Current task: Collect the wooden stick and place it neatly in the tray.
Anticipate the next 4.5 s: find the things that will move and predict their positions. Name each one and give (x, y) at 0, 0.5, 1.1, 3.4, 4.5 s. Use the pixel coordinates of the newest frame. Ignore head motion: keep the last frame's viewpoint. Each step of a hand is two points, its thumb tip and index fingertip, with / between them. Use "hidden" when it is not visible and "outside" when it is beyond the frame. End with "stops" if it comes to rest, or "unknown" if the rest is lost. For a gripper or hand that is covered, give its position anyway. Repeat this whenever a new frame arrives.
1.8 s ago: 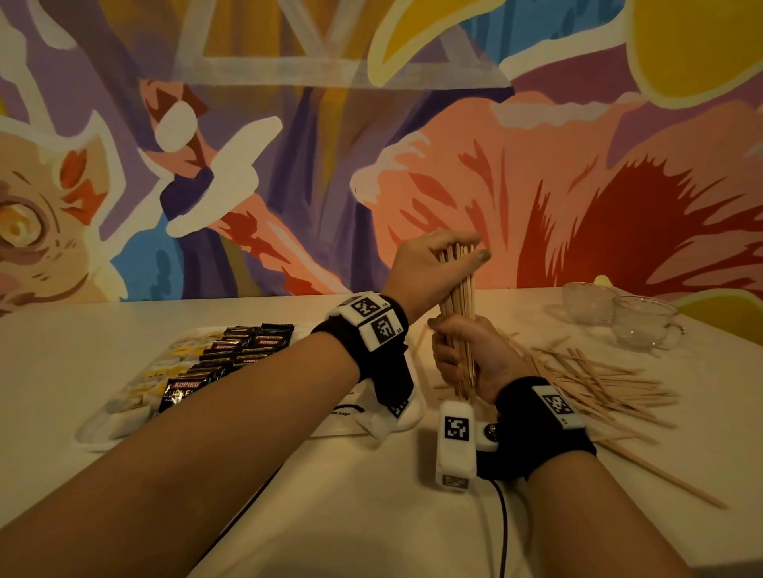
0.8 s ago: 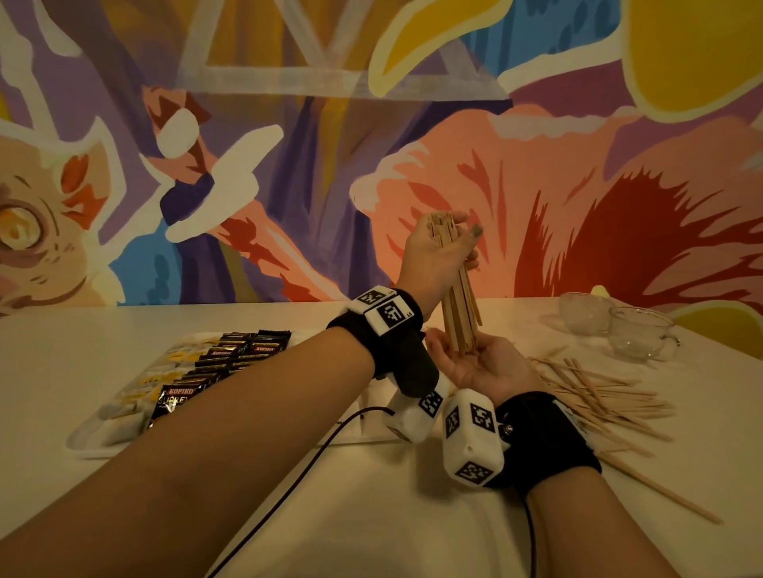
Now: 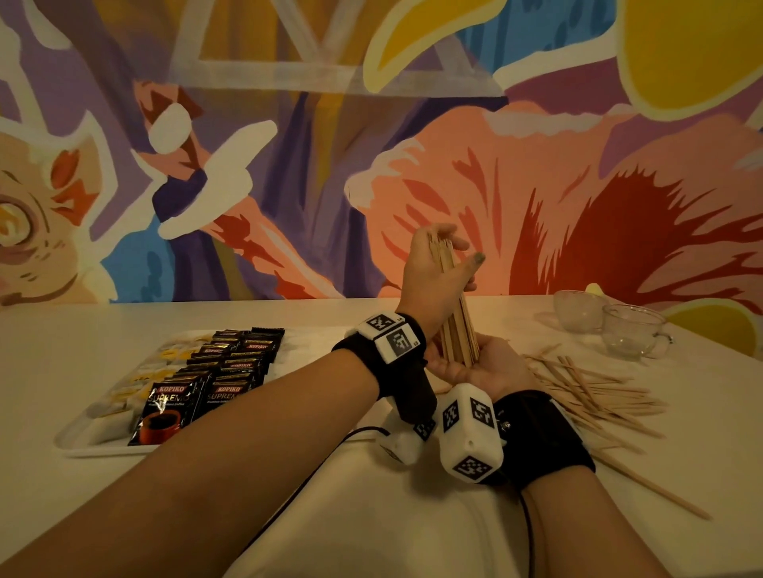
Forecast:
first bundle of wooden sticks: (454, 303) (464, 307) (449, 312) (307, 286) (377, 293)
left hand: (477, 252)/(454, 228) (491, 262)/(483, 234) (465, 265)/(458, 254) (319, 329)/(326, 327) (386, 267)/(372, 286)
right hand: (455, 330)/(429, 322) (451, 340)/(437, 325) (441, 334)/(432, 345) (255, 281)/(268, 279) (346, 310)/(341, 303)

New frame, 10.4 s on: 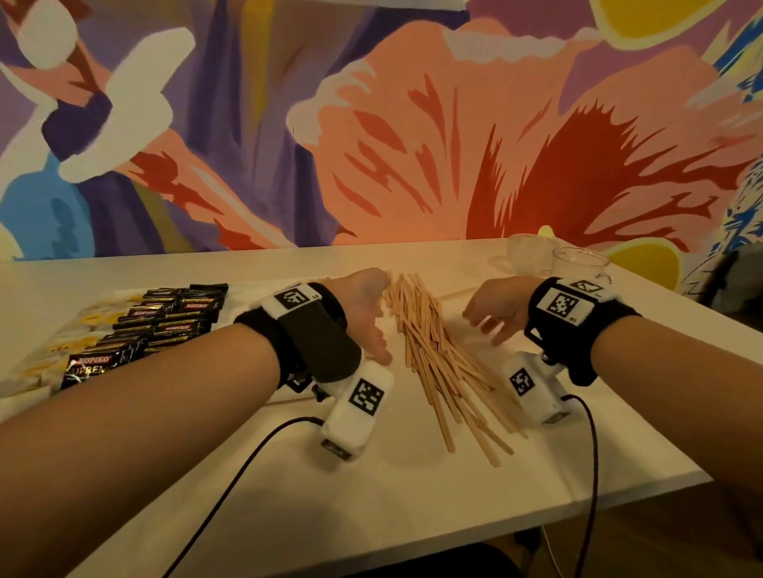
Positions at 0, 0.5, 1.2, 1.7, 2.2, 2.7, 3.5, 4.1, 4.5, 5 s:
second bundle of wooden sticks: (434, 348) (424, 333) (436, 315) (460, 226) (423, 215) (400, 232) (395, 245) (389, 242) (379, 190) (374, 166)
right hand: (466, 318)/(468, 317) (409, 327)/(414, 329) (429, 322)/(424, 315) (450, 223)/(445, 222) (411, 230)/(401, 216) (393, 256)/(379, 237) (387, 284)/(378, 273) (381, 280)/(371, 255) (378, 233)/(388, 197) (442, 244)/(422, 250)

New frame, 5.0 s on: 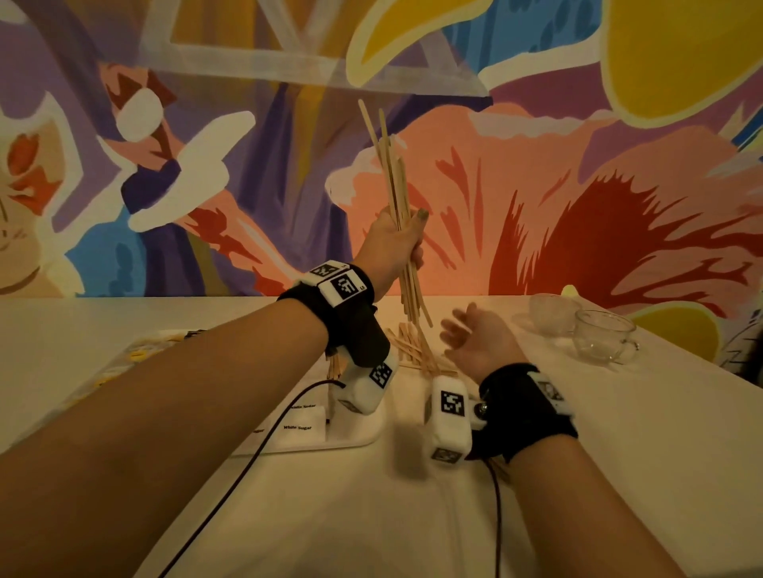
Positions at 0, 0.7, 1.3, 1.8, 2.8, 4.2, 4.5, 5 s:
second bundle of wooden sticks: (403, 232) (419, 214) (454, 269) (452, 307) (447, 304) (356, 304) (287, 320) (270, 327)
left hand: (423, 210)/(415, 220) (442, 189)/(435, 197) (476, 246)/(470, 239) (480, 283)/(474, 272) (482, 270)/(466, 280) (386, 286)/(393, 307) (304, 285)/(309, 303) (286, 290)/(293, 311)
right hand: (464, 303)/(444, 309) (409, 348)/(403, 337) (447, 335)/(423, 323) (446, 339)/(435, 330) (447, 347)/(427, 340) (351, 353)/(352, 354) (329, 357)/(331, 364) (390, 400)/(377, 388)

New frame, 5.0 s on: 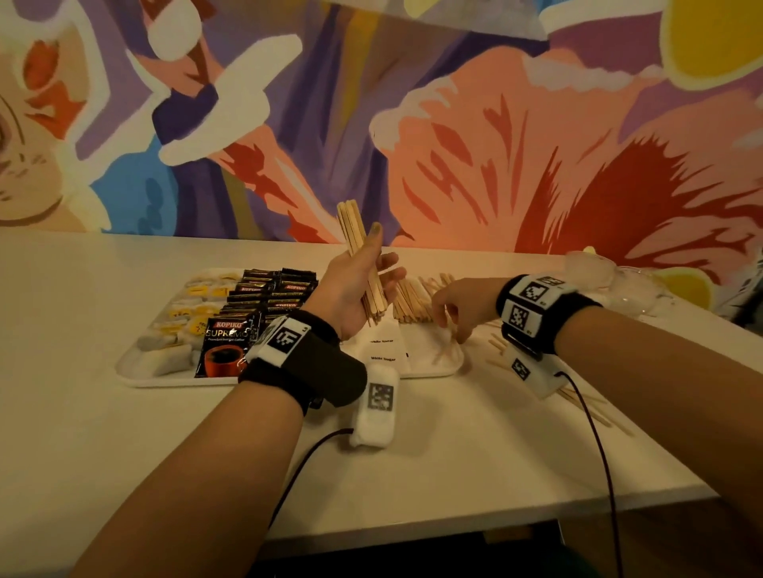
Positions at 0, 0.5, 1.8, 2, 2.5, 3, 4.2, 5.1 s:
second bundle of wooden sticks: (362, 262) (358, 265) (385, 280) (388, 285) (412, 304) (440, 309) (440, 311) (434, 313)
single wooden stick: (445, 346) (455, 333) (445, 289) (420, 281) (426, 312) hidden hidden hidden
left hand: (381, 226)/(386, 247) (387, 241)/(380, 252) (409, 260)/(412, 266) (408, 259)/(422, 271) (429, 279)/(430, 282) (462, 307)/(468, 294) (456, 340)/(467, 331) (431, 325)/(427, 324)
right hand: (458, 339)/(443, 328) (459, 327)/(452, 327) (443, 269)/(444, 276) (419, 273)/(418, 282) (427, 306)/(434, 305) (445, 334)/(419, 310) (426, 292)/(428, 283) (413, 295)/(415, 297)

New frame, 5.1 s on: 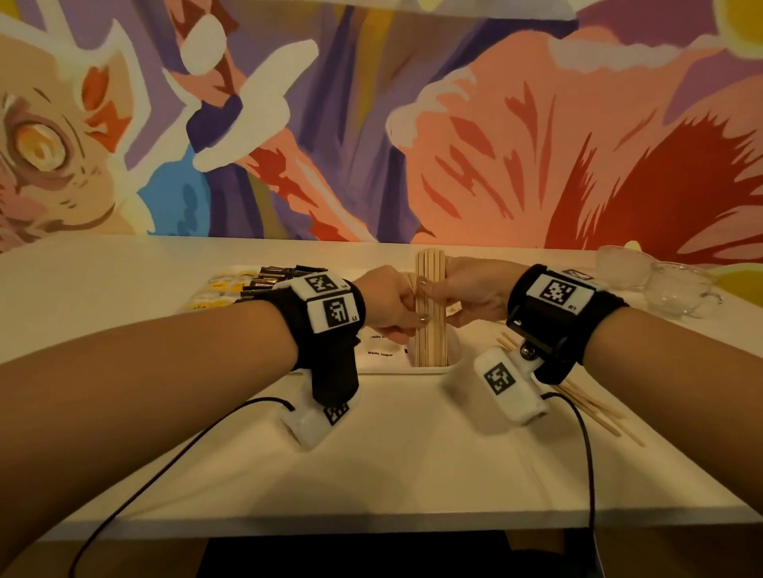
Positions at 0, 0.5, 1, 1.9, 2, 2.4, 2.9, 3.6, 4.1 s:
second bundle of wooden sticks: (430, 309) (425, 328) (423, 330) (423, 330) (423, 330) (428, 333) stops
single wooden stick: hidden hidden hidden hidden hidden hidden hidden (458, 305) (502, 306)
left hand: (428, 321)/(423, 320) (418, 346)/(416, 335) (421, 340)/(408, 334) (419, 341)/(406, 332) (419, 339)/(407, 332) (439, 317)/(428, 322) (422, 312)/(430, 326) (437, 334)/(418, 325) (459, 296)/(460, 306)
right hand: (410, 290)/(411, 293) (424, 340)/(426, 337) (435, 339)/(438, 334) (440, 335)/(434, 327) (439, 329)/(436, 325) (474, 307)/(479, 304) (489, 299)/(500, 294) (444, 300)/(449, 298) (494, 299)/(503, 293)

